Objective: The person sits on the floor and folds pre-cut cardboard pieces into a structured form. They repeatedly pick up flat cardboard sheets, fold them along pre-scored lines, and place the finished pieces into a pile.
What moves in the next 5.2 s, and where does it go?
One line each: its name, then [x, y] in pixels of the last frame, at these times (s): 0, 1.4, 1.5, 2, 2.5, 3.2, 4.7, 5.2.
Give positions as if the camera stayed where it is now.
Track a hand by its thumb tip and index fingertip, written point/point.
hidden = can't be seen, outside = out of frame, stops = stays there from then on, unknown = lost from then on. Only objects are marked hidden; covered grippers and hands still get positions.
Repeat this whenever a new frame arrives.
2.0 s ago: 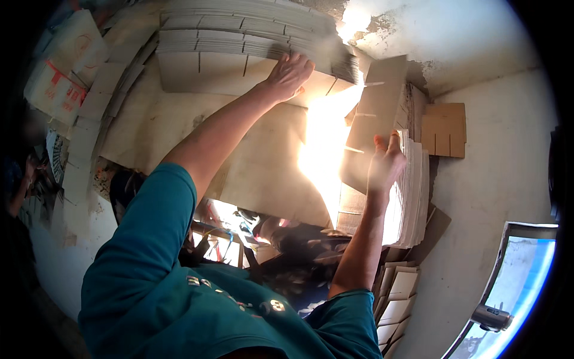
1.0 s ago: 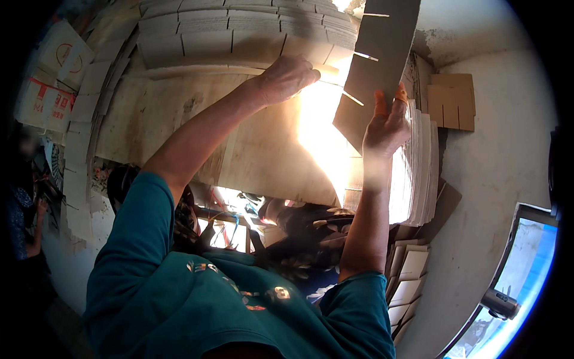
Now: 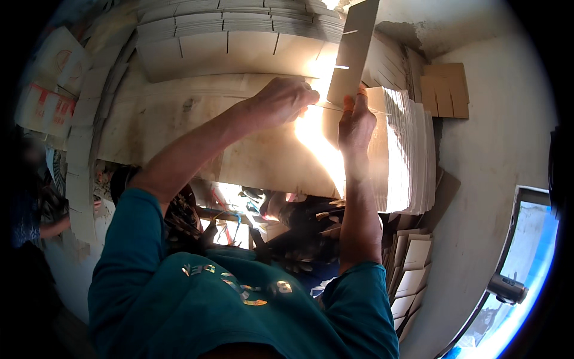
short slotted cardboard strip: [352, 56] [344, 43] [336, 48] [340, 50] [339, 51] [341, 50] [325, 122] [329, 134]
long slotted cardboard strip: [251, 97] [274, 132] [273, 132] [268, 140] [273, 138] [272, 140] [258, 174] [258, 157]
long slotted cardboard strip: [238, 54] [232, 58] [235, 61] [263, 99] [268, 97] [266, 99] [246, 139] [241, 130]
long slotted cardboard strip: hidden [226, 42] [226, 42] [224, 46] [231, 48] [229, 48] [217, 89] [231, 86]
left hand: [308, 109]/[300, 101] [295, 56]/[304, 52] [301, 60]/[310, 56] [299, 45]/[298, 22] [290, 39]/[293, 33] [287, 36]/[295, 32] [298, 129]/[296, 89] [228, 157]/[241, 151]
right hand: [349, 96]/[358, 83] [356, 101]/[369, 76] [352, 102]/[364, 78] [348, 110]/[365, 90] [350, 110]/[368, 89] [354, 113]/[369, 90] [342, 148]/[343, 136] [383, 145]/[403, 138]

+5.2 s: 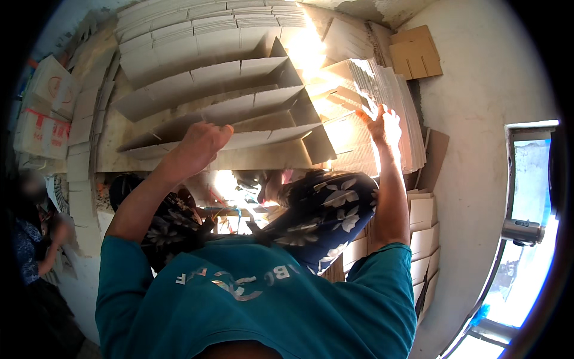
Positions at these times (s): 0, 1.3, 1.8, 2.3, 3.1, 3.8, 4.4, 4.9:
long slotted cardboard strip: [242, 139] [246, 148] [235, 135] [236, 137] [217, 147] [221, 139] stops
long slotted cardboard strip: [224, 112] [224, 112] [224, 112] [224, 112] [224, 112] [199, 114] stops
long slotted cardboard strip: [211, 81] [211, 81] [211, 81] [211, 81] [211, 81] [211, 81] [191, 76] [190, 77]
short slotted cardboard strip: [341, 108] [341, 108] [353, 112] [402, 103] [253, 105] [252, 92] [252, 88] [250, 86]
left hand: [215, 143]/[225, 135] [222, 156]/[228, 135] [223, 135]/[222, 131] [229, 142]/[230, 130] [226, 146]/[220, 146] [216, 101]/[214, 102] [207, 66]/[213, 59] [204, 65]/[210, 62]
right hand: [361, 112]/[379, 103] [441, 148]/[448, 145] [373, 145]/[384, 139] [412, 135]/[426, 122] [311, 131]/[319, 97] [309, 130]/[312, 96] stops

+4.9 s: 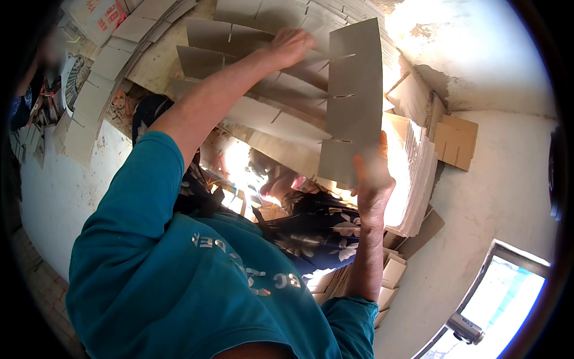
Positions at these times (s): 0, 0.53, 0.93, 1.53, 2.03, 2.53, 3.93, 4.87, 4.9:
long slotted cardboard strip: [269, 117] [269, 117] [269, 117] [269, 117] [269, 117] [256, 115] [257, 110] [279, 130] [279, 130]
short slotted cardboard strip: [352, 103] [329, 102] [314, 100] [318, 113] stops
short slotted cardboard strip: hidden hidden hidden [384, 155] [455, 156] [312, 91] [276, 84] [269, 99] [269, 99]
left hand: [297, 46]/[305, 47] [296, 47]/[302, 44] [289, 42]/[296, 38] [243, 105]/[251, 85] [242, 112]/[250, 92] [244, 111]/[246, 106] [248, 105]/[250, 103] [251, 122]/[275, 97] [250, 120]/[273, 93]
right hand: [362, 160]/[382, 136] [337, 158]/[354, 126] [315, 159]/[327, 128] [379, 189]/[397, 185] [431, 188]/[438, 187] [330, 118]/[347, 87] [289, 102]/[290, 84] [382, 195]/[395, 196] [384, 195]/[396, 196]

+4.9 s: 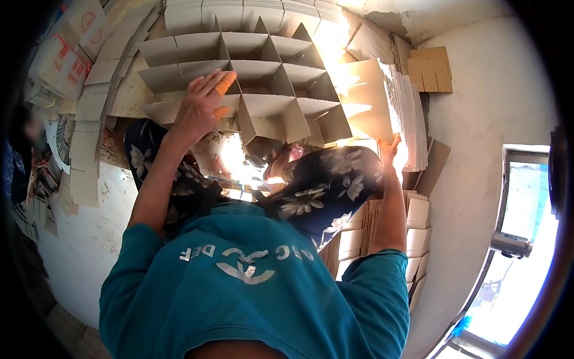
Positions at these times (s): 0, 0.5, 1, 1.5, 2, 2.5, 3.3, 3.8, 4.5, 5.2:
short slotted cardboard strip: [324, 86] [324, 86] [324, 86] [324, 86] [324, 86] [324, 86] [284, 108] [344, 131] [434, 256] hidden
long slotted cardboard strip: [251, 106] [229, 104] [194, 108] [190, 107] [188, 109] [218, 104] [225, 106] [270, 96] [402, 179] hidden
long slotted cardboard strip: [244, 74] [244, 74] [244, 74] [244, 74] [244, 74] [244, 74] [223, 82] [271, 94] hidden hidden
long slotted cardboard strip: [235, 47] [235, 47] [235, 47] [235, 47] [235, 47] [235, 47] [220, 69] [272, 90] hidden hidden
short slotted cardboard strip: [368, 101] [342, 31] [199, 55] [189, 62] [183, 70] [184, 81] [194, 93] [218, 76] [370, 127] hidden
left hand: [224, 107]/[233, 75] [171, 108]/[168, 85] [179, 105]/[178, 99] [181, 102]/[179, 96] [180, 102]/[181, 95] [180, 106]/[178, 83] [188, 78]/[198, 47] [186, 68]/[196, 51] [378, 211]/[401, 206] [343, 204]/[363, 195]
right hand: [377, 138]/[391, 136] [361, 78]/[378, 51] [222, 75]/[224, 35] [206, 84]/[209, 60] [198, 90]/[196, 79] [216, 75]/[222, 54] [256, 99]/[258, 71] [265, 92]/[259, 81] [408, 230]/[406, 213] [420, 268]/[420, 265]

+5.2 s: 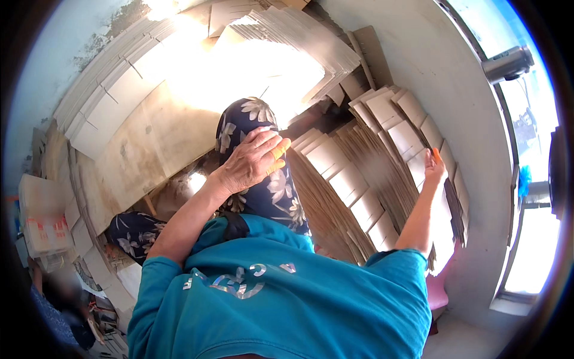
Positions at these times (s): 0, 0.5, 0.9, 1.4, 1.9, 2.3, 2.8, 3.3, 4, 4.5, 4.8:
short slotted cardboard strip: hidden [247, 69] [245, 63] [183, 21] [154, 22] [155, 25] [154, 37] [152, 32] [145, 34] [156, 42] [151, 37]
long slotted cardboard strip: hidden hidden [114, 104] [103, 105] [115, 103] [121, 105] [119, 107] [138, 99] [139, 108] [150, 112] [144, 111]
long slotted cardboard strip: hidden hidden hidden hidden hidden [104, 100] [104, 100] [112, 102] [113, 101] [108, 98] [123, 95]
left hand: [281, 163]/[288, 142] [279, 168]/[284, 146] [270, 177]/[271, 151] [144, 82]/[131, 68] [139, 66]/[138, 61] [154, 76]/[154, 72] [165, 76]/[161, 77] [145, 67]/[135, 57] [145, 66]/[144, 61] [154, 60]/[152, 56] [138, 58]/[127, 49]
right hand: [438, 152]/[435, 149] [279, 86]/[295, 65] [280, 74]/[290, 63] [213, 37]/[218, 24] [189, 42]/[191, 26] [190, 44]/[190, 24] [194, 57]/[190, 44] [189, 60]/[186, 47] [183, 58]/[180, 35] [198, 64]/[187, 46] [198, 62]/[183, 38]

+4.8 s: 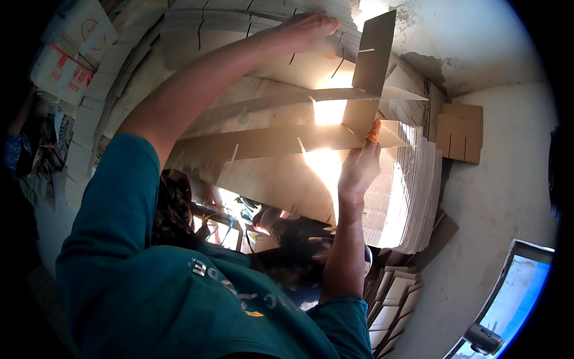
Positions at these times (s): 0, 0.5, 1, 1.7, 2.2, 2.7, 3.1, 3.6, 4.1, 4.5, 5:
short slotted cardboard strip: [370, 76] [367, 75] [362, 81] [361, 121] [335, 139] [327, 142] [325, 137] [326, 143] [331, 153] stops
long slotted cardboard strip: [283, 141] [282, 137] [278, 152] [264, 196] [253, 200] [253, 196] [247, 181] [233, 175] [243, 177] [239, 168] [229, 161]
long slotted cardboard strip: [287, 103] [291, 94] [286, 106] [264, 160] [250, 180] [249, 176] [243, 162] [225, 152] [220, 157] stops
long slotted cardboard strip: [256, 54] [258, 51] [259, 44] [254, 65] [232, 90] [227, 103] [225, 97] [221, 105] stops
short slotted cardboard strip: hidden hidden hidden hidden [368, 212] [368, 212] [368, 212] [368, 212] [378, 179] [382, 196] [405, 198]
left hand: [326, 55]/[327, 31] [314, 53]/[320, 45] [323, 48]/[327, 42] [326, 69]/[333, 63] [304, 93]/[310, 87] [296, 93]/[304, 91] [298, 95]/[300, 84] [221, 124]/[227, 112] [221, 137]/[229, 111] [222, 165]/[229, 149] [232, 163]/[239, 145]
right hand: [361, 143]/[384, 120] [357, 138]/[381, 120] [357, 149]/[374, 128] [353, 184]/[370, 164] [341, 192]/[353, 168] [335, 187]/[347, 164] [330, 177]/[337, 167] [333, 186]/[342, 169] [378, 202]/[399, 195] [391, 202]/[395, 210] [419, 195]/[431, 183]

